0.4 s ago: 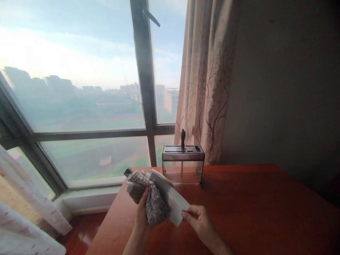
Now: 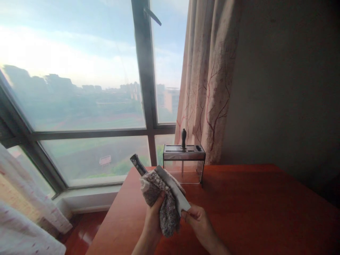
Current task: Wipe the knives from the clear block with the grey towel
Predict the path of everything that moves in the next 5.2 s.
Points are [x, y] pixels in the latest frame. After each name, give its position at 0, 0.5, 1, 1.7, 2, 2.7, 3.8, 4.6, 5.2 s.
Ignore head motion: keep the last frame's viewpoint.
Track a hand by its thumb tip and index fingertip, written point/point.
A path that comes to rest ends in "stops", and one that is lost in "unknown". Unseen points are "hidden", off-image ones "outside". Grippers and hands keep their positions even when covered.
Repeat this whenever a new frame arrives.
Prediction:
grey fluffy towel: [162, 200] [169, 203] [177, 215] [179, 210] stops
cleaver with black handle: [162, 180] [172, 183] [176, 185] [184, 137] [175, 123] [172, 128] [176, 137] [173, 161] [172, 161]
left hand: [166, 194]/[168, 192] [175, 199]/[171, 193] [186, 209]/[182, 197] [186, 209]/[182, 199] [174, 195]/[180, 195] [169, 193]/[183, 196] stops
right hand: [182, 213]/[183, 224] [208, 190]/[200, 188] [166, 165]/[175, 144] [174, 107]/[183, 92] [163, 95]/[170, 75] [160, 102]/[166, 88] [168, 114]/[175, 104] [167, 139]/[173, 132] [165, 139]/[167, 129]

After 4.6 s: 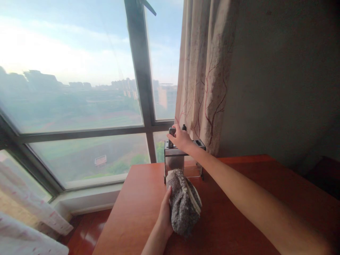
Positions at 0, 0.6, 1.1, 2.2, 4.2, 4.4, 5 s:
grey fluffy towel: [184, 202] [184, 202] [183, 202] [183, 201] [148, 184] [149, 180] [161, 183]
honing steel with black handle: [183, 145] [183, 145] [183, 145] [187, 127] [173, 188] [171, 189] [174, 192]
left hand: [174, 188]/[186, 188] [175, 188]/[187, 189] [174, 187]/[185, 188] [174, 187]/[183, 189] [144, 182]/[151, 171] [146, 178]/[149, 167] [163, 179]/[167, 176]
right hand: [168, 135]/[173, 128] [166, 135]/[167, 126] [174, 123]/[173, 117] [184, 110]/[187, 105] [189, 192]/[190, 192] [188, 190]/[187, 196] [186, 197]/[185, 207]

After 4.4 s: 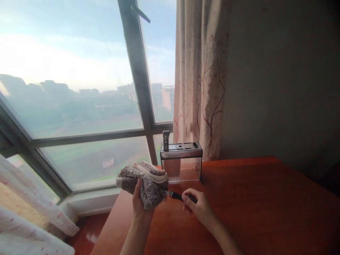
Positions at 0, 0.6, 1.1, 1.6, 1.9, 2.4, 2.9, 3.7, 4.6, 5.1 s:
grey fluffy towel: [145, 184] [157, 186] [152, 186] [155, 186] [162, 189] [169, 194] [163, 193] [171, 198] [170, 198] hidden
honing steel with black handle: [166, 193] [170, 196] [174, 190] [176, 189] [176, 189] [178, 187] [177, 190] [175, 193] [173, 193] [170, 192]
left hand: [142, 181]/[145, 171] [158, 183]/[163, 179] [150, 183]/[150, 176] [156, 183]/[157, 178] [166, 186]/[168, 186] [168, 191]/[169, 186] [157, 183]/[163, 181] [174, 192]/[172, 188] [174, 194]/[175, 191] unknown
right hand: [183, 195]/[183, 201] [182, 202]/[180, 212] [191, 197]/[187, 193] [192, 197]/[188, 192] [191, 197]/[187, 193] [192, 195]/[188, 193] [192, 195]/[189, 200] [187, 202]/[184, 201] [186, 198]/[183, 213] [183, 204]/[179, 201]

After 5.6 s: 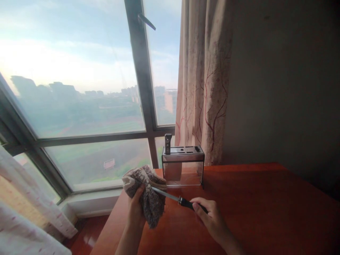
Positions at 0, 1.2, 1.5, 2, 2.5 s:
grey fluffy towel: hidden [165, 199] [166, 199] [166, 198] [160, 195]
right hand: [193, 204]/[189, 209] [182, 215]/[179, 206] [184, 212]/[180, 202] [189, 202]/[185, 211] [189, 204]/[185, 207]

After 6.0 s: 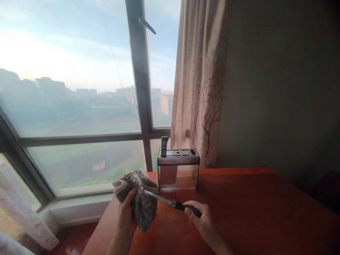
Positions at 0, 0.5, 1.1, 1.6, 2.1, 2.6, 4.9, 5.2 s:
grey fluffy towel: [138, 196] [150, 199] [153, 200] [141, 196] [158, 204] [138, 196] [135, 196] [151, 202]
honing steel with black handle: [170, 203] [171, 202] [166, 201] [165, 200] [163, 199] [163, 199] [164, 203] [166, 203]
left hand: [139, 189]/[139, 186] [150, 192]/[152, 189] [154, 193]/[154, 190] [142, 190]/[143, 186] [160, 196]/[161, 195] [138, 188]/[138, 185] [129, 187]/[136, 179] unknown
right hand: [186, 208]/[182, 209] [186, 206]/[183, 211] [182, 205]/[178, 217] [180, 209]/[179, 210] [178, 208]/[176, 220] [181, 212]/[181, 204] [179, 213]/[179, 209] [177, 214]/[174, 210]

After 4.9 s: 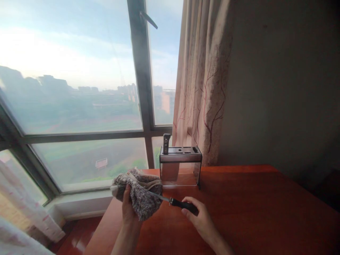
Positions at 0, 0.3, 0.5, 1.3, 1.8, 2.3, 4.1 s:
grey fluffy towel: [139, 192] [154, 198] [165, 202] [134, 193] [151, 196] hidden [176, 199]
honing steel with black handle: [167, 200] [169, 199] [170, 199] [158, 208] [163, 206] [159, 207] [172, 198]
right hand: [182, 209]/[182, 205] [180, 210]/[177, 207] [182, 207]/[176, 210] [174, 224]/[169, 215] [176, 218]/[171, 217] [180, 224]/[173, 211] [176, 214]/[176, 204]

